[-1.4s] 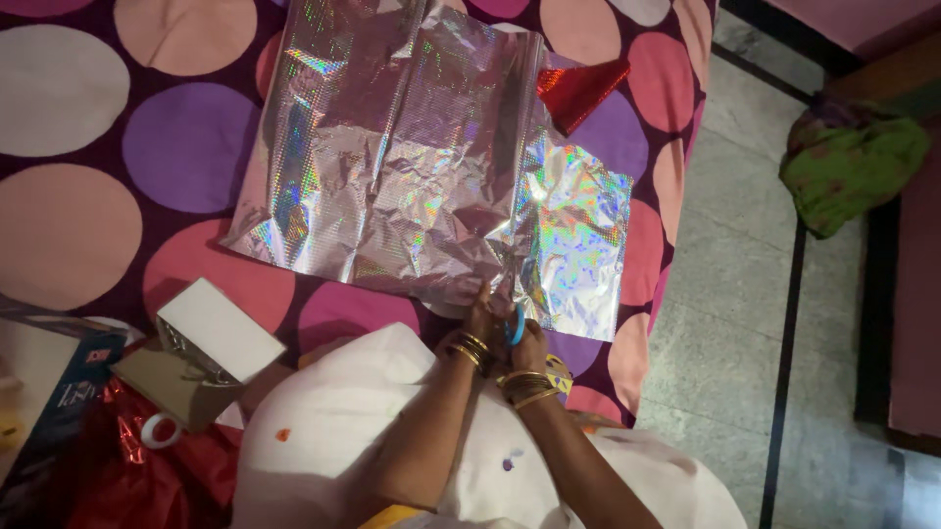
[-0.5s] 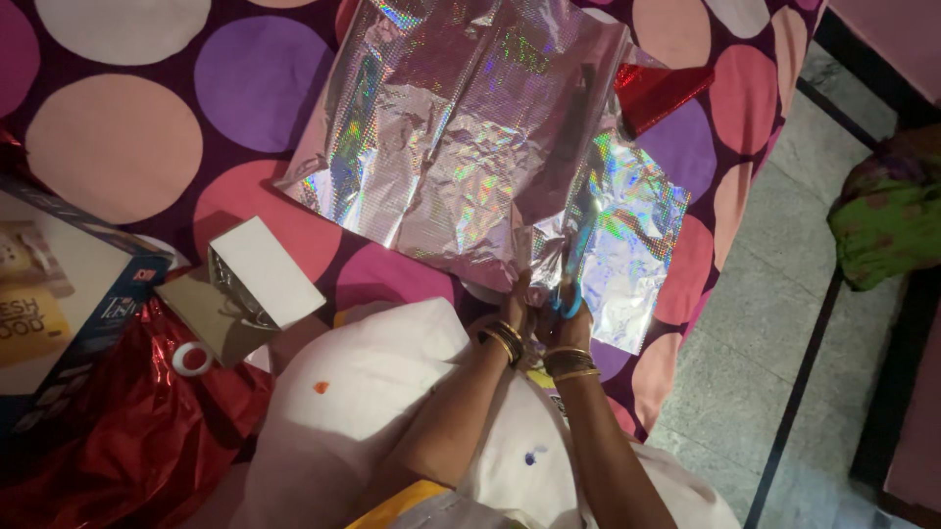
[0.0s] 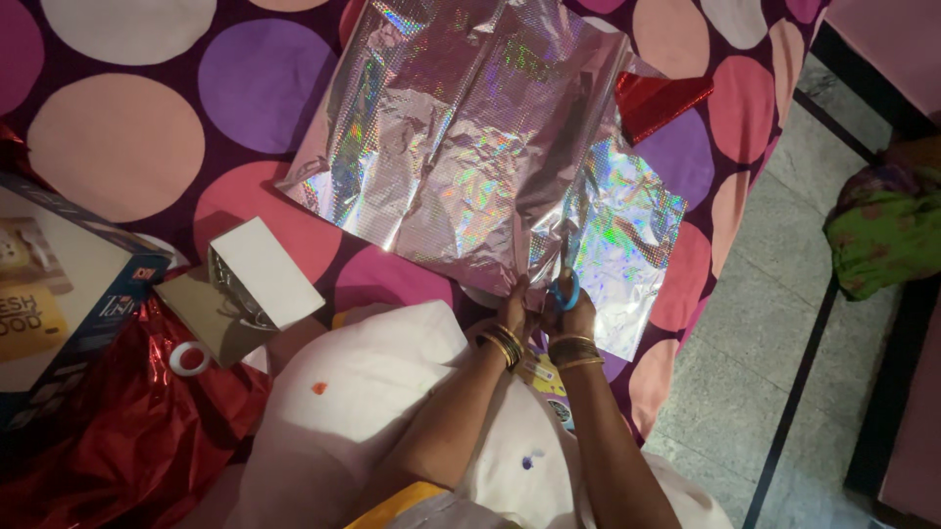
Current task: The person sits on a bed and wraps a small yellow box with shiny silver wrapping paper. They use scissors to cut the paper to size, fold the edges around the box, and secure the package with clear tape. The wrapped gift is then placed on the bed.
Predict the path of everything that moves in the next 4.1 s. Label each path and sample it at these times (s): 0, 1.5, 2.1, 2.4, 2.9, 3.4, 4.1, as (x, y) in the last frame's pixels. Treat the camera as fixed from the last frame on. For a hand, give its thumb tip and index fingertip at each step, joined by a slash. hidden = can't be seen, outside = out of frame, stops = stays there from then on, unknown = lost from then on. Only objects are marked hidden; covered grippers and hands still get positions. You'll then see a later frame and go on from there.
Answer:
blue-handled scissors: (566, 276) (584, 228) (578, 223) (575, 223) (578, 232) (575, 234) (573, 214)
left hand: (523, 277)/(539, 280) (521, 289)/(537, 291) (533, 297)/(518, 281) (463, 184)/(452, 152) (434, 163)/(414, 126) (499, 196)/(492, 159) (499, 196)/(491, 158)
right hand: (570, 271)/(560, 288) (589, 221)/(578, 247) (582, 217)/(572, 233) (583, 220)/(577, 232) (575, 234)/(577, 234) (575, 234)/(575, 240) (571, 212)/(573, 220)

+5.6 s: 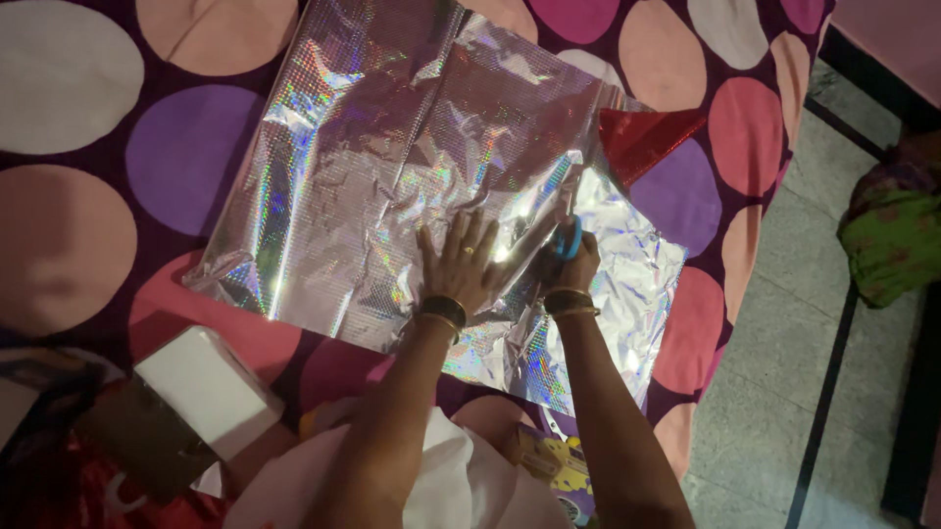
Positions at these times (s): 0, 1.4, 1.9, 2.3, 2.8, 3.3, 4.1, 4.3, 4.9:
blue-handled scissors: (569, 226) (570, 208) (574, 188) (577, 181) (585, 163) (587, 139) (619, 111) (690, 189) (675, 355)
large silver wrapping paper sheet: (409, 188) (403, 188) (400, 182) (395, 185) (396, 181) (394, 182) (380, 183) (322, 181) (312, 151)
small silver and red wrapping paper piece: hidden hidden hidden hidden hidden hidden (591, 296) (591, 296) (614, 320)
left hand: (496, 262)/(488, 220) (493, 264)/(483, 222) (492, 262)/(482, 222) (492, 261)/(481, 222) (493, 263)/(481, 223) (489, 264)/(478, 223) (480, 263)/(467, 220) (435, 234)/(412, 193) (522, 352)/(500, 349)
right hand: (572, 225)/(568, 236) (574, 209)/(569, 214) (584, 190)/(577, 197) (581, 188)/(578, 194) (589, 167)/(583, 173) (593, 142)/(583, 158) (613, 114)/(607, 128) (687, 183)/(675, 191) (651, 351)/(661, 350)

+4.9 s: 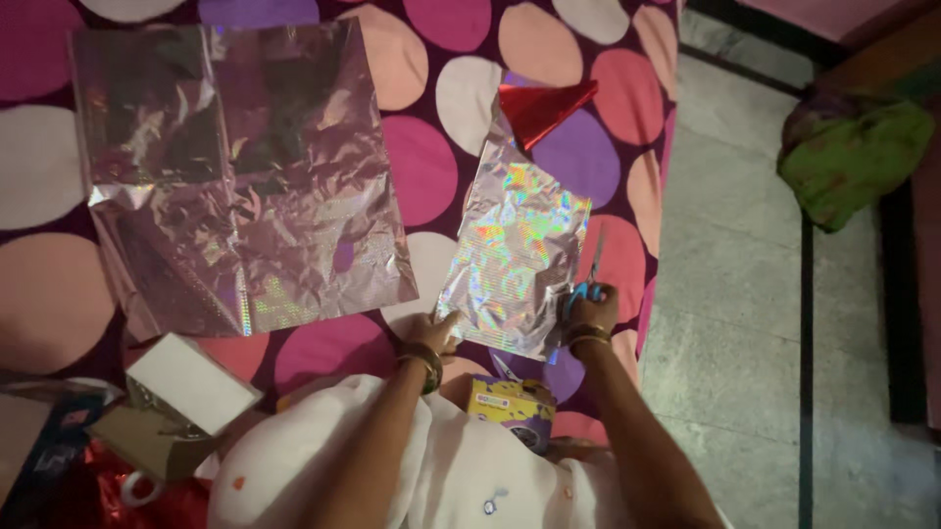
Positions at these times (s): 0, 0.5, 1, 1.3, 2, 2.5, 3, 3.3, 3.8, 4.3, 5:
blue-handled scissors: (591, 279) (593, 271) (555, 324) (538, 316) (569, 294) stops
small silver and red wrapping paper piece: (515, 257) (444, 244) (411, 226) (420, 220) (418, 235) (415, 231) (413, 222) (415, 215) (439, 238) (447, 275) (428, 302)
small yellow box: (510, 408) (510, 408) (510, 408) (510, 408) (492, 397) (479, 275) (405, 245) (403, 247) (426, 284) (430, 317) hidden
left hand: (461, 315)/(448, 321) (380, 254)/(339, 236) (358, 248)/(291, 236) (406, 249)/(369, 221) (370, 265)/(313, 266) (371, 271)/(353, 278) (363, 236)/(356, 246) (391, 241)/(383, 242) (420, 276)/(398, 271) (419, 306)/(409, 307) (416, 287)/(424, 282)
right hand: (584, 288)/(592, 286) (576, 279)/(590, 270) (557, 323)/(557, 319) (540, 320)/(541, 319) (503, 413)/(501, 374) (485, 270)/(486, 260) (408, 233)/(417, 226) (412, 232)/(425, 222) (464, 262)/(475, 256) (488, 286)/(487, 283) (432, 370)/(434, 311)

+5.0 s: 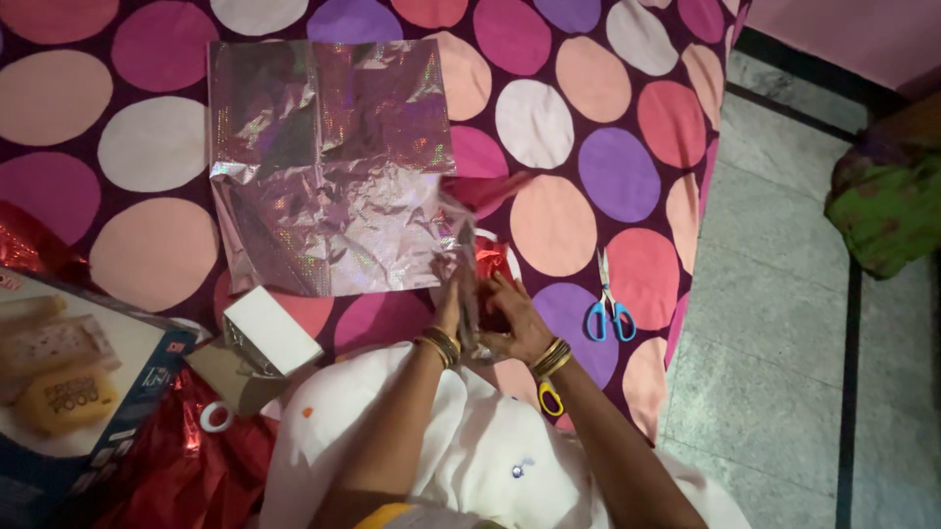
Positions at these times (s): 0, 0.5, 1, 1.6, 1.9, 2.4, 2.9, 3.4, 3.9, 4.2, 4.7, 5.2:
small silver and red wrapping paper piece: (482, 279) (496, 289) (494, 337) (501, 273) (514, 284) (510, 305) (502, 295) (504, 304) (494, 287) (497, 293) (493, 339) (489, 299)
small yellow box: hidden hidden hidden hidden hidden hidden hidden (510, 337) (529, 296) (546, 303) (563, 358) (542, 307)
left hand: (467, 276)/(473, 275) (507, 313)/(489, 290) (515, 316)/(494, 298) (516, 287)/(506, 288) (512, 296)/(508, 309) (491, 310)/(507, 298) (501, 314)/(502, 296) (474, 276)/(508, 284) (471, 280)/(500, 291) (466, 287)/(498, 296) (435, 293)/(491, 297) (433, 266)/(485, 266)
right hand: (479, 340)/(486, 289) (529, 321)/(524, 308) (471, 277)/(478, 273) (510, 191)/(527, 164) (532, 314)/(555, 266) (542, 331)/(575, 279) (516, 330)/(552, 281) (555, 313)/(551, 289) (534, 324)/(578, 270) (552, 319)/(583, 288) (593, 382)/(612, 332) (555, 318)/(582, 289)

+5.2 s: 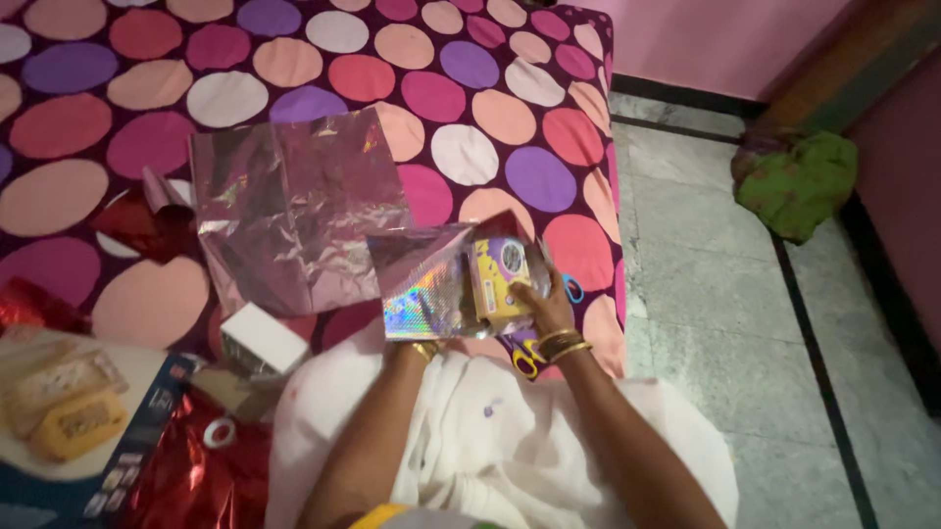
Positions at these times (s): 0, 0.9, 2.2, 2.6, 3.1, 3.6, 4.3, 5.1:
small silver and red wrapping paper piece: (453, 279) (464, 299) (470, 290) (461, 285) stops
small yellow box: (501, 279) (505, 304) (491, 284) (487, 287) (489, 319) (492, 336) (504, 371) (503, 378)
left hand: (401, 264)/(447, 259) (421, 283)/(424, 282) (396, 271)/(371, 248) (468, 294)/(468, 297) (473, 314)/(460, 297) (475, 330)/(472, 313) (498, 357)/(494, 333) (494, 363)/(495, 345)
right hand: (515, 286)/(535, 261) (523, 331)/(533, 290) (470, 315)/(510, 272) (482, 311)/(512, 277) (490, 340)/(507, 306) (511, 335)/(526, 309) (528, 338)/(514, 331) (536, 350)/(523, 342)

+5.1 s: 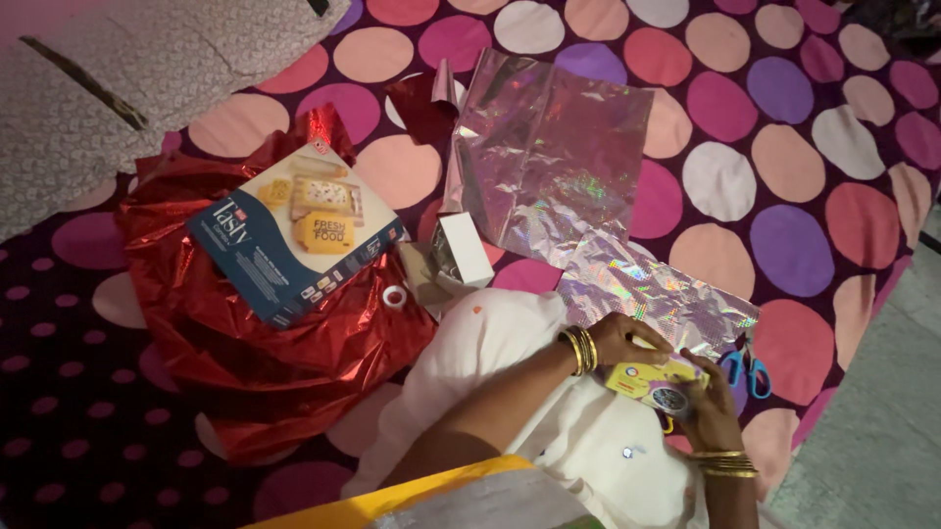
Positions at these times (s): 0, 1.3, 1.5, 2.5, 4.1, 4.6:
small yellow box: (656, 381) (380, 170) (383, 167) (388, 172) outside (572, 415)
beige patterned pillow: (184, 59) (211, 89) (196, 89) hidden (523, 289) (579, 397)
left hand: (662, 362)/(669, 349) (253, 122)/(251, 125) (266, 161)/(263, 164) unknown
right hand: (703, 378)/(692, 364) (395, 169)/(408, 147) (402, 172)/(412, 149) (402, 187)/(419, 166) outside (612, 420)/(613, 396)

